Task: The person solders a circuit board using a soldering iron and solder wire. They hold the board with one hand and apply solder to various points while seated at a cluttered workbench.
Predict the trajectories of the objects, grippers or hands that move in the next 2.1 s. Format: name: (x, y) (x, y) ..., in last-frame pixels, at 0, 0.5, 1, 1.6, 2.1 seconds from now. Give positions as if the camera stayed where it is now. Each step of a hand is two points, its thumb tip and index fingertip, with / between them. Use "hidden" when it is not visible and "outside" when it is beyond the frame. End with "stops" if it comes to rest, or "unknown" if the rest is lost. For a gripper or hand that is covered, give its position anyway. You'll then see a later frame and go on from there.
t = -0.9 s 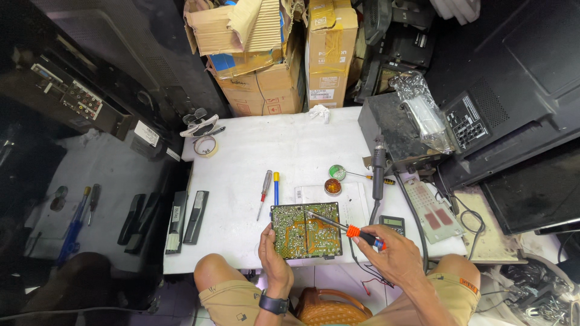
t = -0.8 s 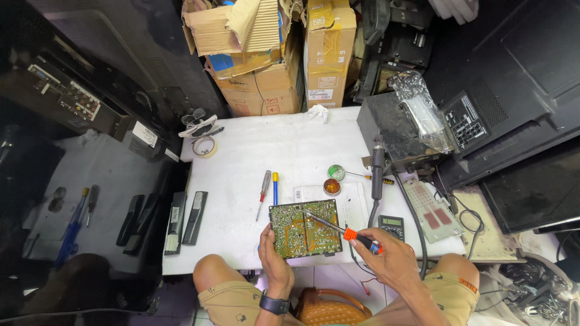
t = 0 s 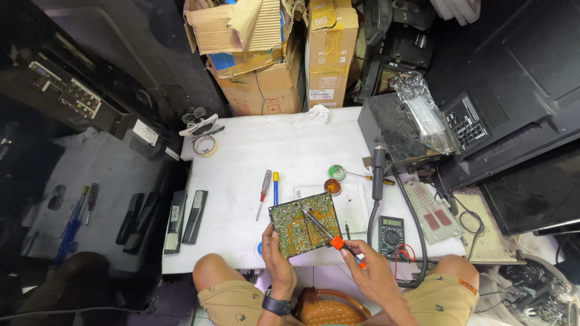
right hand: (345, 251)/(343, 247) (334, 261)/(336, 261) (332, 265)/(337, 260) (336, 265)/(344, 257) (336, 266)/(345, 258)

